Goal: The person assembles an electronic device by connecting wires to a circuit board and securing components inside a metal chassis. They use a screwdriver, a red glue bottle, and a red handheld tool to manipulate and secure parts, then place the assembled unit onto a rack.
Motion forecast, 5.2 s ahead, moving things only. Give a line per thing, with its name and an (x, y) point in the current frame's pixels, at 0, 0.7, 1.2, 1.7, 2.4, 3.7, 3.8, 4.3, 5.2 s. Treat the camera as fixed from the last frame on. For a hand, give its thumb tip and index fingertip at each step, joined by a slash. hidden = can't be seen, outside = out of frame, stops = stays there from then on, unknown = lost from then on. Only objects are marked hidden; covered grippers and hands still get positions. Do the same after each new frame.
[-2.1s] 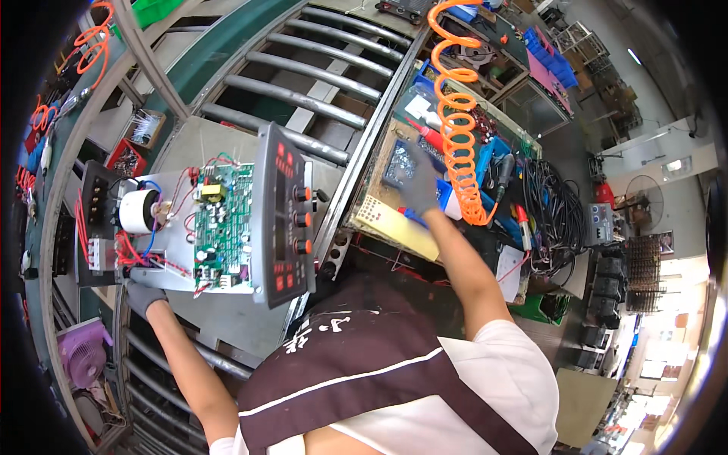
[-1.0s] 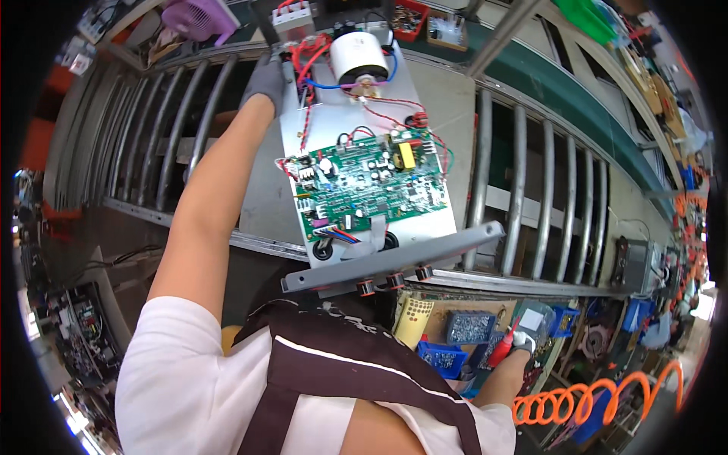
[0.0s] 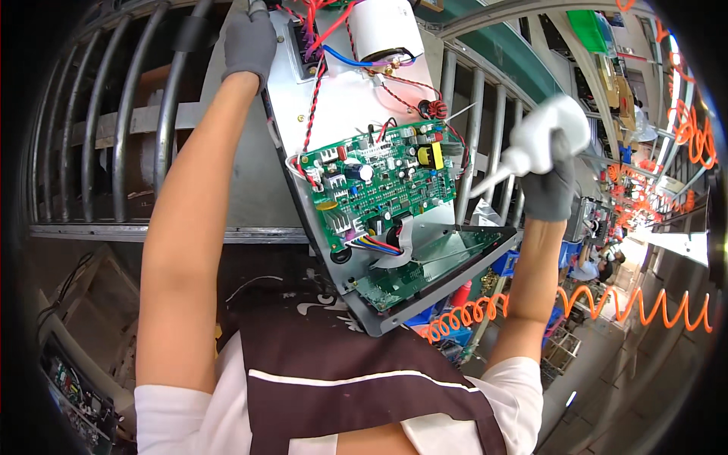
metal chassis with circuit board: (364, 142) (363, 153) (361, 153) (340, 139) (232, 92) (235, 68) (234, 64) (284, 74) (344, 95)
white glue bottle: (544, 136) (426, 124) (426, 124) (543, 124) (496, 249) (463, 289) (461, 288) (467, 297) (493, 334)
clear plastic bag with white label: (483, 214) (478, 208) (473, 203) (540, 226) (485, 220) (479, 268) stops
left hand: (256, 3)/(255, 20) outside/(260, 11) (251, 3)/(252, 15) (242, 9)/outside (178, 14)/(183, 12) (192, 3)/(193, 9) (194, 2)/(195, 8) (227, 5)/(215, 6) (257, 25)/(272, 10)
right hand: (560, 140)/(547, 117) (416, 136)/(418, 107) (412, 134)/(419, 104) (553, 131)/(541, 109) (500, 249)/(494, 246) (464, 280)/(462, 280) (461, 283)/(456, 283) (497, 286)/(494, 283) (332, 264)/(383, 267)

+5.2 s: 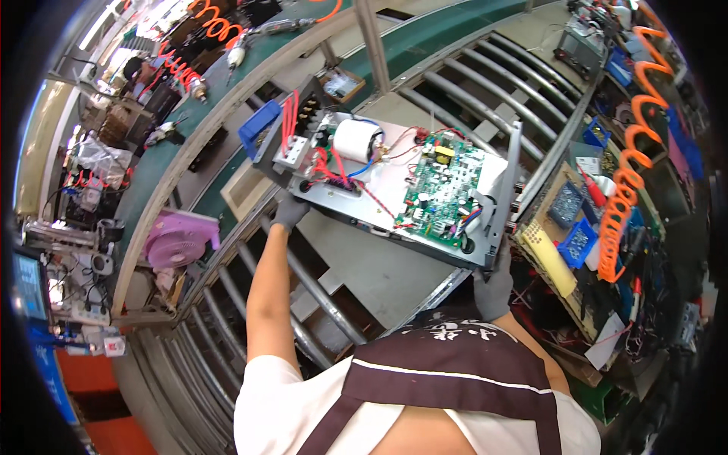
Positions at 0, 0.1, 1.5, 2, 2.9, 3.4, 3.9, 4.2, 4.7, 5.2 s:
metal chassis with circuit board: (392, 182) (400, 181) (389, 215) (420, 214) stops
red wires: (289, 119) (289, 119) (289, 119) (298, 231) (327, 257) (326, 267) (324, 267) (325, 267) (325, 261) (316, 275)
left hand: (311, 201)/(308, 187) (316, 194)/(311, 184) (298, 336)/(289, 321) (345, 272)/(330, 277) (299, 253)/(306, 247) (283, 261)/(293, 247) (281, 264)/(292, 251) (284, 264)/(295, 252) (308, 241)/(310, 237) (289, 258)/(281, 244)
right hand: (483, 267)/(509, 236) (486, 264)/(509, 236) (528, 203)/(527, 176) (497, 264)/(496, 260) (350, 209)/(343, 204) (317, 232)/(312, 228) (310, 215)/(305, 211) (306, 220)/(301, 213) (315, 217)/(285, 208) (326, 222)/(321, 215)

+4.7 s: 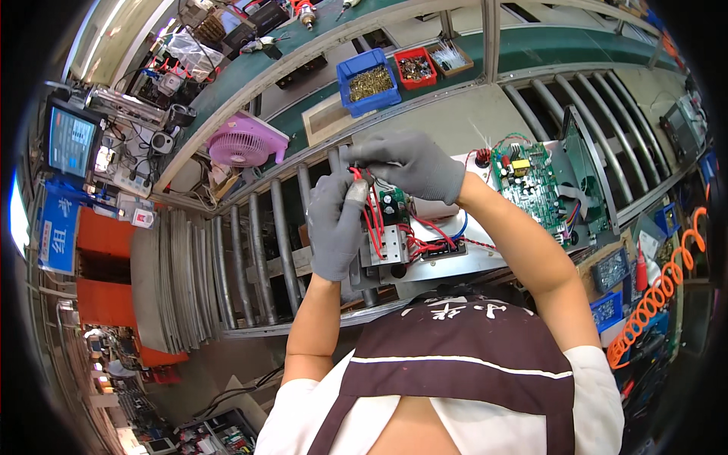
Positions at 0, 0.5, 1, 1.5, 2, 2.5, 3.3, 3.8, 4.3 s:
red wires: (371, 214) (363, 223) (360, 219) (354, 239) (327, 244) (327, 230) (322, 217) (320, 209) (327, 212)
left hand: (359, 186)/(362, 183) (335, 195)/(333, 179) (333, 192)/(328, 174) (372, 176)/(373, 169) (347, 184)/(350, 181) (347, 181)/(349, 158) (333, 181)/(334, 155) (323, 177)/(321, 158) (327, 175)/(321, 148)
right hand: (374, 167)/(349, 149) (384, 177)/(382, 169) (364, 180)/(361, 174) (361, 171)/(351, 171) (347, 173)/(337, 171) (349, 171)/(338, 171) (444, 192)/(434, 178) (613, 277)/(613, 276) (606, 269)/(609, 270)

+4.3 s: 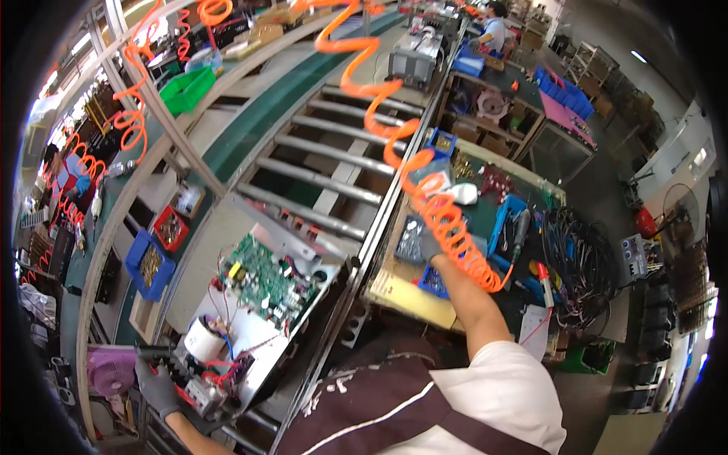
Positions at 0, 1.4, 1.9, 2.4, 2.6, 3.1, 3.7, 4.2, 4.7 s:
left hand: (155, 370)/(139, 353) (162, 363)/(152, 352) stops
right hand: (418, 239)/(422, 236) (227, 330)/(228, 332) (184, 365)/(183, 361) (181, 366)/(181, 360) (181, 372)/(187, 366) (168, 357)/(173, 359) (168, 358)/(169, 352) (170, 361)/(172, 359) (163, 327)/(165, 332)

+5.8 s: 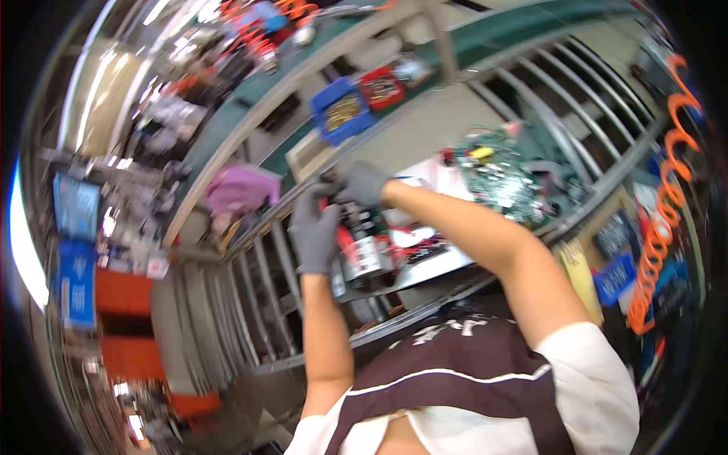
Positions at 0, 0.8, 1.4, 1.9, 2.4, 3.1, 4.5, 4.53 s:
red wires: (344, 239) (312, 243) (316, 246) (318, 245) (329, 247) (339, 243) (347, 249) (347, 249)
left hand: (329, 209)/(325, 193) (303, 214)/(304, 194) (305, 214)/(306, 196) (306, 213)/(307, 195) (314, 216)/(312, 199) (328, 213)/(321, 195) stops
right hand: (335, 203)/(326, 192) (601, 280)/(606, 277) (609, 266)/(608, 267) (605, 267)/(606, 266) (600, 270)/(600, 269) (456, 221)/(455, 217) (340, 207)/(341, 202) (340, 207)/(341, 201)

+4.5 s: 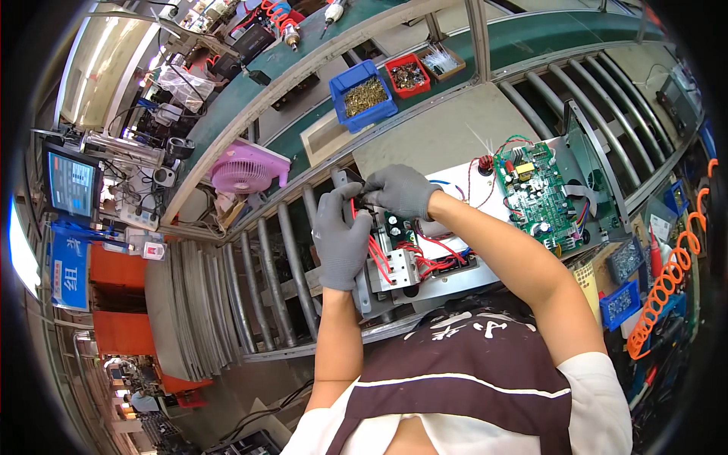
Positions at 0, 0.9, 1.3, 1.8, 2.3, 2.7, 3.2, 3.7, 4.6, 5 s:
red wires: (375, 250) (376, 249) (377, 249) (377, 249) (377, 249) (373, 248) (377, 249) (378, 251) (386, 245) (390, 244)
left hand: (358, 212)/(354, 191) (360, 211)/(356, 189) (359, 211)/(355, 189) (361, 210)/(355, 190) (361, 209)/(356, 187) (358, 210)/(354, 189) (361, 210)/(357, 188) (361, 212)/(355, 190) (371, 206)/(359, 187) (373, 205)/(362, 186)
right hand: (369, 200)/(368, 192) (366, 199)/(372, 193) (366, 197)/(370, 194) (365, 193)/(371, 191) (375, 171)/(381, 163) (386, 165)/(375, 160) (396, 172)/(379, 167) (378, 193)/(373, 193) (378, 203)/(382, 206) (378, 201)/(382, 203)

